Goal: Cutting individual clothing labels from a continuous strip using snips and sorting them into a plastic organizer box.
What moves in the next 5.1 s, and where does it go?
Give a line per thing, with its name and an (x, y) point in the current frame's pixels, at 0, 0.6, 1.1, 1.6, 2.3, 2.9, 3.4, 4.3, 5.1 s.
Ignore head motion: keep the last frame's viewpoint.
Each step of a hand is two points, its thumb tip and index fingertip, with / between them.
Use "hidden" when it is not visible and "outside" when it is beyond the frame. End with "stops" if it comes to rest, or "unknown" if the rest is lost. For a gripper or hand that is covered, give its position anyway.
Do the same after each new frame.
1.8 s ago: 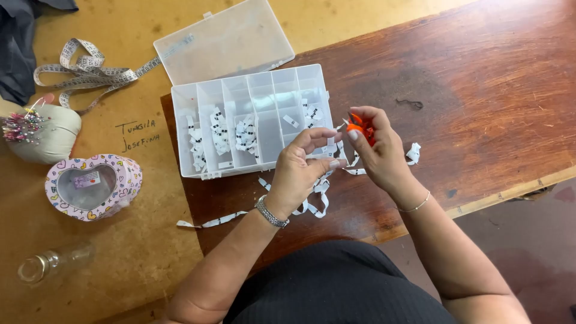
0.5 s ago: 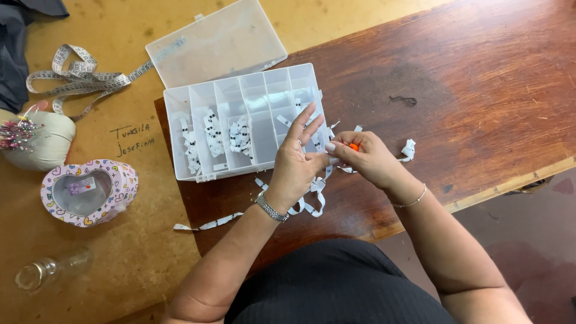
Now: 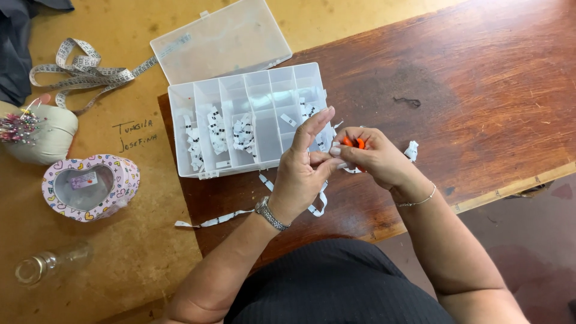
orange thread snips: (354, 142) (355, 125) (350, 137) (360, 140) (351, 139) (355, 146) (363, 135) (361, 151) (355, 138)
left hand: (342, 160)/(326, 111) (341, 163)/(337, 130) (342, 164)/(330, 121) (341, 162)/(324, 122) (343, 161)/(335, 127) (338, 163)/(321, 114) (339, 164)/(338, 136) (340, 159)/(317, 101) (339, 159)/(322, 142)
right hand: (332, 152)/(334, 155) (351, 126)/(349, 107) (337, 145)/(337, 129) (333, 146)/(332, 147) (338, 147)/(338, 131) (333, 150)/(332, 154) (353, 136)/(358, 115) (343, 149)/(339, 152) (337, 146)/(335, 150)

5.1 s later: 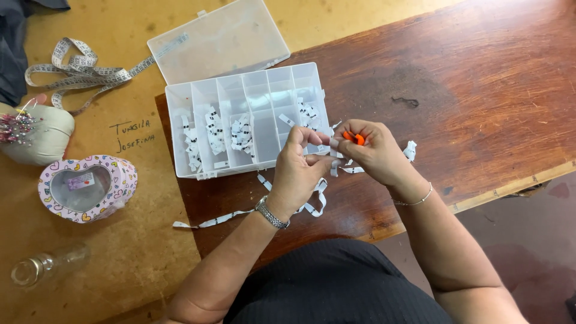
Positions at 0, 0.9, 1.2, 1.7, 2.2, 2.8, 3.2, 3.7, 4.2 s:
orange thread snips: (353, 138) (346, 138) (343, 140) (351, 135) (360, 131) (344, 139) (386, 142) (456, 164) (428, 174)
short white label strip: (335, 155) (330, 152) (329, 150) (335, 159) (337, 149) (331, 151) (320, 149) hidden hidden
left hand: (337, 159)/(319, 142) (335, 157)/(325, 118) (334, 158)/(326, 119) (338, 161)/(320, 109) (340, 164)/(331, 148) (341, 160)/(334, 122) (322, 150)/(318, 127) (322, 121)/(321, 114) (298, 164)/(288, 154)
right hand: (334, 146)/(332, 150) (337, 145)/(339, 130) (334, 145)/(335, 132) (342, 136)/(345, 122) (335, 132)/(337, 139) (334, 145)/(334, 130) (374, 144)/(383, 126) (435, 152)/(445, 147) (413, 167)/(414, 164)

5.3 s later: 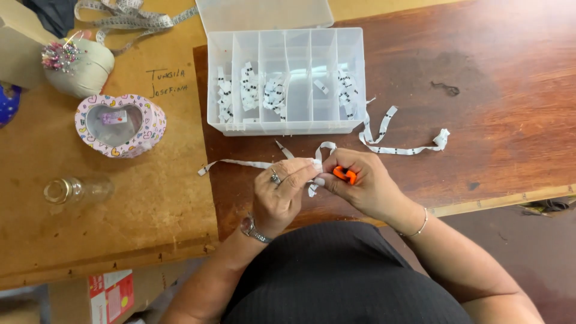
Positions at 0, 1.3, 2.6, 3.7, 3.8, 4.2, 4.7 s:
orange thread snips: (345, 175) (333, 109) (361, 98) (363, 124) (360, 121) (359, 106) (361, 106)
long white label strip: (315, 167) (304, 163) (329, 143) (333, 149) (333, 149) (339, 150) (333, 148)
left hand: (310, 174)/(321, 168) (294, 175)/(296, 164) (333, 120)/(336, 83) (341, 127)/(329, 85) (339, 129)/(329, 87) (345, 141)/(341, 125) (339, 129)/(337, 92)
right hand: (319, 181)/(320, 179) (348, 101)/(339, 101) (355, 106)/(356, 84) (342, 124)/(343, 125) (343, 121)/(338, 126) (340, 109)/(338, 107) (353, 113)/(356, 92)

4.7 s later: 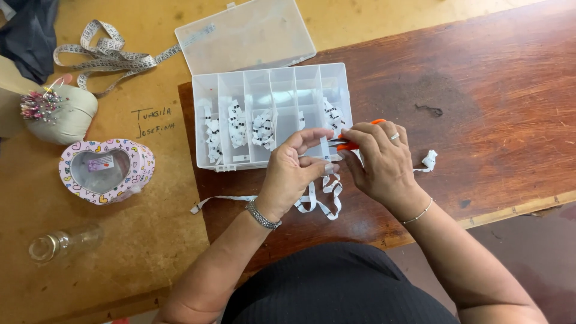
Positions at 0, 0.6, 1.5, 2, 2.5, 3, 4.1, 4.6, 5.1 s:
orange thread snips: (350, 142) (360, 138) (353, 145) (363, 153) (352, 137) (345, 148) (452, 153) (488, 175) (339, 218)
long white label strip: (326, 186) (328, 186) (329, 186) (329, 186) (332, 188) (328, 188) (319, 195) stops
left hand: (331, 166)/(326, 130) (333, 167)/(314, 119) (332, 168)/(330, 134) (332, 164)/(321, 124) (333, 172)/(333, 155) (331, 165)/(327, 131) (312, 136)/(318, 128) (304, 128)/(311, 150) (289, 180)/(291, 175)
right hand: (343, 148)/(344, 130) (340, 146)/(357, 123) (348, 148)/(345, 135) (342, 155)/(346, 147) (331, 139)/(332, 127) (337, 152)/(335, 141) (436, 152)/(452, 134) (471, 171)/(490, 156) (336, 211)/(329, 205)

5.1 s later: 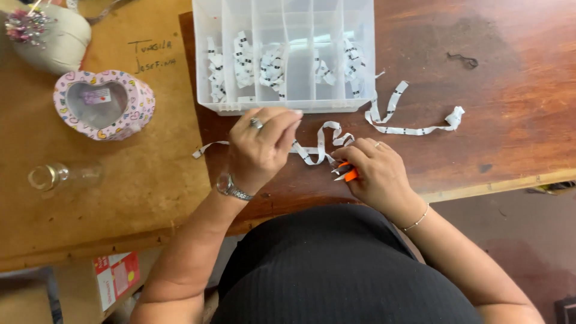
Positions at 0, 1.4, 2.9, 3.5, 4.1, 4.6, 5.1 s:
orange thread snips: (347, 172) (343, 161) (374, 90) (364, 92) (357, 90) (373, 103) (325, 78)
long white label strip: (324, 148) (316, 147) (333, 140) (335, 136) (335, 138) (337, 140) (319, 146)
left hand: (298, 121)/(300, 117) (318, 132)/(315, 97) (340, 113)/(329, 83) (345, 113)/(340, 66) (346, 115)/(337, 63) (346, 116)/(334, 65) (314, 152)/(297, 120)
right hand: (345, 164)/(338, 157) (325, 172)/(330, 148) (348, 92)/(344, 96) (354, 98)/(357, 74) (346, 97)/(352, 82) (354, 105)/(348, 110) (329, 91)/(307, 71)

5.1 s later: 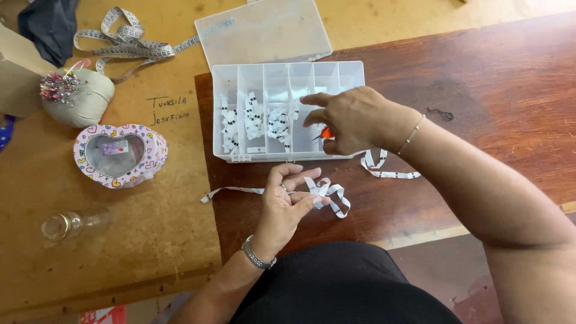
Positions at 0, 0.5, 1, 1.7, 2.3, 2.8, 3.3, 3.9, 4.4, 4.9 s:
orange thread snips: (326, 133) (318, 127) (372, 120) (354, 143) (350, 143) (365, 148) (372, 134) (365, 140) (370, 137) (364, 145)
long white label strip: (322, 193) (314, 192) (325, 187) (335, 184) (335, 183) (340, 185) (338, 183) (337, 184) (347, 183) (348, 183)
left hand: (317, 198)/(301, 169) (304, 197)/(301, 190) (324, 169)/(321, 132) (338, 163)/(333, 123) (340, 163)/(335, 121) (343, 164)/(335, 113) (342, 167)/(337, 130) (343, 164)/(329, 117) (344, 171)/(336, 150) (351, 172)/(345, 126)
right hand: (330, 145)/(309, 127) (333, 136)/(308, 113) (350, 153)/(363, 111) (343, 150)/(346, 129) (338, 152)/(342, 134) (341, 152)/(340, 156) (360, 137)/(365, 116) (346, 145)/(362, 126) (345, 138)/(347, 144) (350, 152)/(356, 131)

